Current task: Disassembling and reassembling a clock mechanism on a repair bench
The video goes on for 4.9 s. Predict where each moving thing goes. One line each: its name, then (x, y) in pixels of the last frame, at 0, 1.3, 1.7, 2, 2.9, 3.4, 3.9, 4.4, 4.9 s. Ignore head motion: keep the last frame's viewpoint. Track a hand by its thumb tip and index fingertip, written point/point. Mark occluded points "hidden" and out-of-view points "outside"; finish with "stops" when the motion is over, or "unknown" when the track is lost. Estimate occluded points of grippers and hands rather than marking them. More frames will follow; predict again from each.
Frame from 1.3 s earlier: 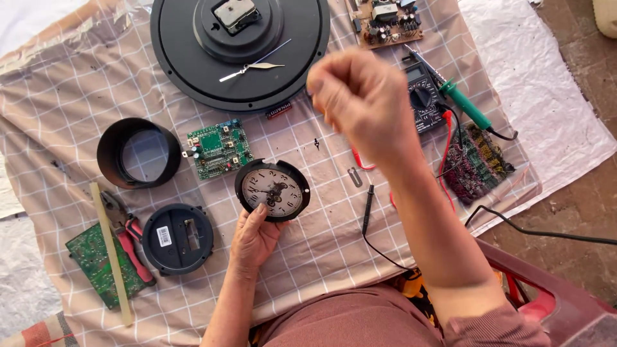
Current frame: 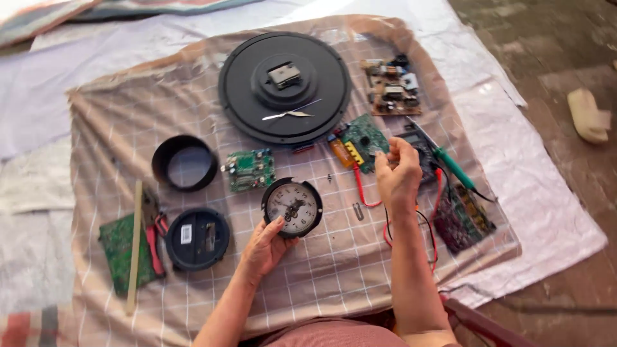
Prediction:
small round black clock dial with movement: (292, 207) (296, 191) (289, 196) (291, 201) stops
left hand: (280, 219)/(286, 214) (279, 206)/(274, 200) (274, 204)/(268, 198) (282, 205)/(273, 196) (282, 206)/(275, 204) (285, 205)/(281, 204) (288, 203)/(283, 204) (260, 194)/(276, 186) (273, 193)/(293, 187)
right hand: (380, 156)/(390, 142) (302, 202)/(304, 188) (299, 188)/(297, 188) (297, 194)/(301, 180) (292, 197)/(297, 186) (292, 194)/(298, 190) (289, 193)/(296, 195) (299, 189)/(308, 177) (299, 190)/(309, 180)

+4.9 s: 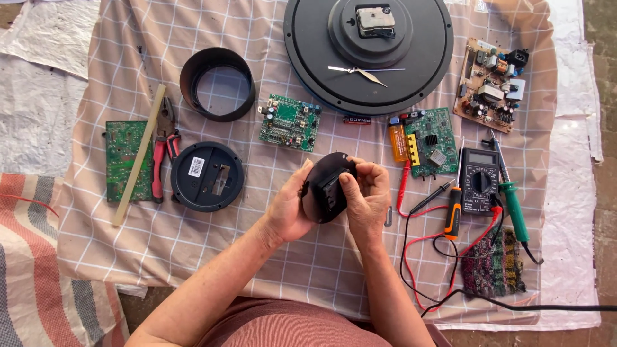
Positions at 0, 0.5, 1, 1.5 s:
small round black clock dial with movement: (329, 187) (324, 174) (329, 179) (329, 179)
left hand: (311, 164)/(336, 167) (294, 153)/(335, 157) (301, 162)/(343, 164) (301, 161)/(343, 163)
right hand: (342, 174)/(358, 166) (317, 195)/(348, 160) stops

